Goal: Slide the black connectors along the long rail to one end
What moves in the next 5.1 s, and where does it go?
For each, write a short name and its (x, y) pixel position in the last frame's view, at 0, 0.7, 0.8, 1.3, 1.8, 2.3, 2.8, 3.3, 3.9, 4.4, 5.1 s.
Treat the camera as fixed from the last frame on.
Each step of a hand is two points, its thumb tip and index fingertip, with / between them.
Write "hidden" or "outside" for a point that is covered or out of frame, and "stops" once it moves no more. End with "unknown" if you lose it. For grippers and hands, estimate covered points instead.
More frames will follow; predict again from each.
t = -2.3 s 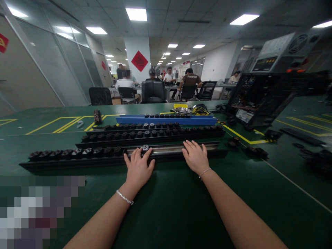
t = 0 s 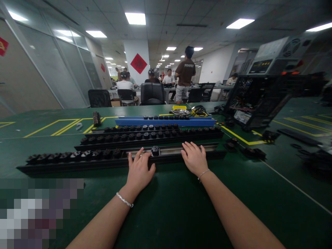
black connector with silver face: (155, 151) (158, 150) (158, 150) (161, 150) (162, 150) (163, 150) (166, 149) (172, 149) (177, 149) (181, 149) (184, 148)
right hand: (183, 150)/(182, 144) (172, 154)/(170, 146) (169, 154)/(167, 146) (158, 150)/(161, 144) (158, 151)/(160, 148) (161, 151)/(162, 148) (164, 150)/(166, 148) (170, 149)/(171, 149) (176, 149)/(176, 149) (179, 148)/(180, 148) (182, 148)/(183, 149)

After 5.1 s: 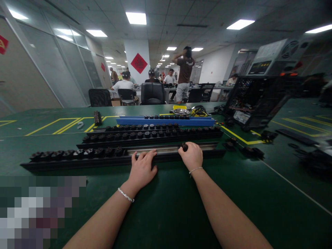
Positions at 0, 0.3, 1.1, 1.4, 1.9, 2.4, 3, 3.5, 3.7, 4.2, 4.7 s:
black connector with silver face: (185, 147) (186, 147) (191, 147) (195, 147) (200, 146) (205, 146) (208, 145) (210, 145) (211, 145) (212, 145) (215, 145)
right hand: (182, 147)/(183, 148) (183, 148)/(184, 147) (188, 147)/(189, 147) (192, 147)/(193, 146) (197, 147)/(198, 148) (202, 147)/(203, 147) (204, 146)/(205, 147) (206, 146)/(208, 146) (208, 146)/(209, 145) (209, 146)/(210, 146) (211, 146)/(213, 144)

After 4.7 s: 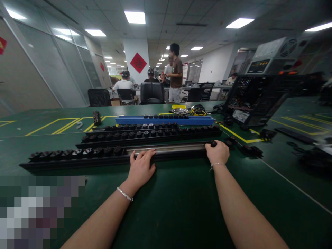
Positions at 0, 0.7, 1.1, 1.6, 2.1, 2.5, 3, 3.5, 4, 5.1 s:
black connector with silver face: (213, 144) (219, 143) (225, 143) (236, 149) (238, 145) hidden hidden hidden hidden hidden
black connector with silver face: (118, 150) (118, 150) (118, 150) (118, 150) (118, 150) (119, 149) (119, 150) (121, 150) (124, 148) (128, 148)
left hand: (153, 164)/(156, 153) (153, 164)/(156, 153) (153, 163)/(156, 153) (152, 164)/(156, 153) (151, 159)/(152, 151) (132, 151)/(127, 146) (129, 152)/(126, 150) (129, 151)/(127, 148) (130, 152)/(127, 147) (135, 152)/(133, 147)
right hand: (209, 145)/(211, 143) (213, 144)/(216, 142) (219, 144)/(223, 141) (229, 151)/(233, 150) (234, 146)/(239, 143) (204, 142)/(201, 139) (202, 146)/(197, 142) stops

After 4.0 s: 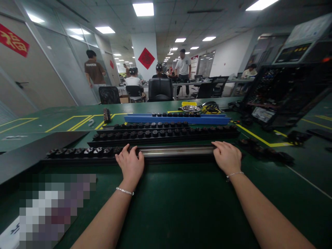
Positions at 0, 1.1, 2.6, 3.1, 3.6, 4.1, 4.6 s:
black connector with silver face: (133, 149) (137, 149) (145, 148) (148, 148) (151, 148) (153, 148) (155, 149)
left hand: (139, 152)/(136, 147) (144, 153)/(142, 147) (152, 158)/(151, 149) (155, 158)/(154, 149) (157, 158)/(156, 149) (155, 158)/(151, 150) (156, 158)/(152, 152)
right hand: (218, 149)/(212, 144) (218, 148)/(212, 144) (226, 148)/(219, 143) stops

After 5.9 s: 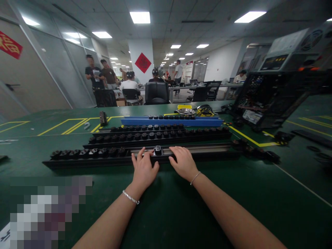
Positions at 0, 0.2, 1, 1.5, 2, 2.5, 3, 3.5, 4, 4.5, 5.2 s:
black connector with silver face: (158, 150) (159, 150) (162, 150) (166, 150) (168, 149) (170, 149) (172, 149) (174, 149) (176, 149) (178, 149) (182, 149)
right hand: (170, 156)/(169, 148) (163, 155)/(164, 146) (162, 152)/(163, 149) (165, 151)/(167, 148) (167, 151)/(169, 149) (169, 151)/(170, 149) (171, 151)/(172, 149) (173, 150)/(174, 149) (175, 150)/(176, 149) (177, 150)/(178, 149) (181, 149)/(181, 149)

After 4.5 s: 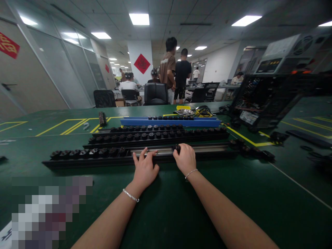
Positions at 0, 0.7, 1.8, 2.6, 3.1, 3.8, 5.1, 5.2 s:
black connector with silver face: (177, 149) (181, 148) (186, 149) (189, 148) (191, 148) (195, 147) (201, 147) (201, 147)
right hand: (177, 150)/(177, 149) (180, 149)/(180, 149) (185, 149)/(185, 147) (189, 149)/(189, 147) (190, 149)/(190, 147) (194, 149)/(194, 146) (200, 149)/(200, 145) (199, 149)/(200, 145)

